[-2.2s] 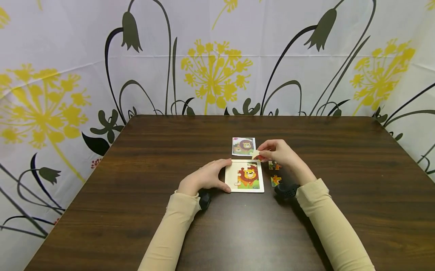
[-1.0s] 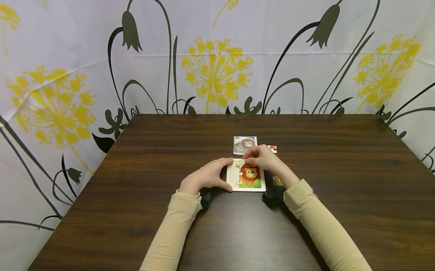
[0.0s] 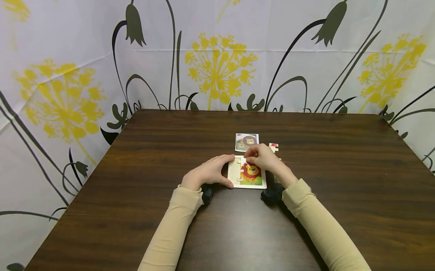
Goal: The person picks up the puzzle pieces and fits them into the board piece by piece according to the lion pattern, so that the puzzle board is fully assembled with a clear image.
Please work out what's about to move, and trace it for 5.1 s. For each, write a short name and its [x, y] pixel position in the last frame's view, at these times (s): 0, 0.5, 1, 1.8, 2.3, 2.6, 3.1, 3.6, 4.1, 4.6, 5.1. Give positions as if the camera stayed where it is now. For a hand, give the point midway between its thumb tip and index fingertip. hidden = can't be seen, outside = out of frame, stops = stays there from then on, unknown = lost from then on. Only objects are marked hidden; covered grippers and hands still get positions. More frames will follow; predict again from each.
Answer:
right hand: [237, 159] [237, 161] [238, 163] [238, 161] [246, 152] [253, 148] [267, 144] [272, 144] [266, 147] stops

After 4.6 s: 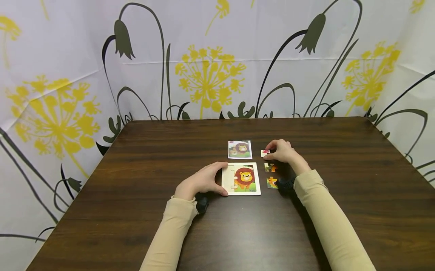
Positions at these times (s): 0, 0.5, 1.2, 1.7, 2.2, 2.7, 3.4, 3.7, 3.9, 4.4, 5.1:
white puzzle piece with pink logo: [266, 154] [266, 153] [263, 154] [248, 157] [231, 168] stops
right hand: [256, 153] [256, 153] [254, 151] [240, 155] [224, 165] [221, 167] [219, 165] [219, 165] [220, 165] [221, 165] [219, 169]

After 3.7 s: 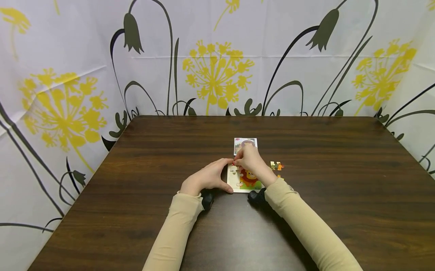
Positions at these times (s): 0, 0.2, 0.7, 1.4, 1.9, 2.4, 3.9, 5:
right hand: [225, 162] [227, 162] [228, 162] [225, 166] [224, 168] [226, 168] [228, 168] [243, 158]

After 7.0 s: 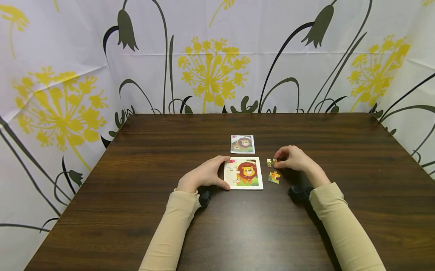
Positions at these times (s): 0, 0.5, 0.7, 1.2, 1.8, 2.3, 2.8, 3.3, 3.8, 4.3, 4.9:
white, green and orange puzzle piece: [273, 163] [272, 164] [273, 164] [274, 162] [255, 163] [233, 171] stops
right hand: [265, 162] [266, 162] [265, 163] [265, 163] [248, 162] [227, 167] stops

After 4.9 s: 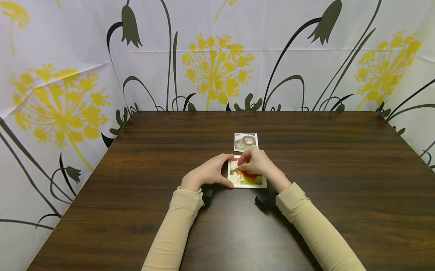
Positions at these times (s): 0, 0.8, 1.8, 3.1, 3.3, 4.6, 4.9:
right hand: [230, 167] [231, 169] [246, 163] [270, 169] stops

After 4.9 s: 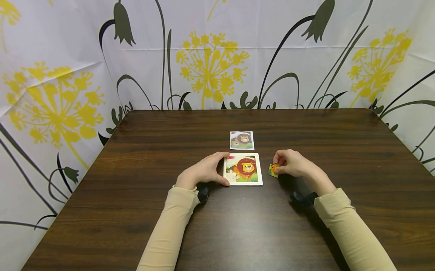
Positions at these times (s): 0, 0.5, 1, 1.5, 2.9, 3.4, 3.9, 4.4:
orange and grass-green puzzle piece: [274, 170] [273, 169] [266, 167] [255, 165] [232, 173] stops
right hand: [266, 168] [265, 165] [258, 162] [248, 161] [223, 168] stops

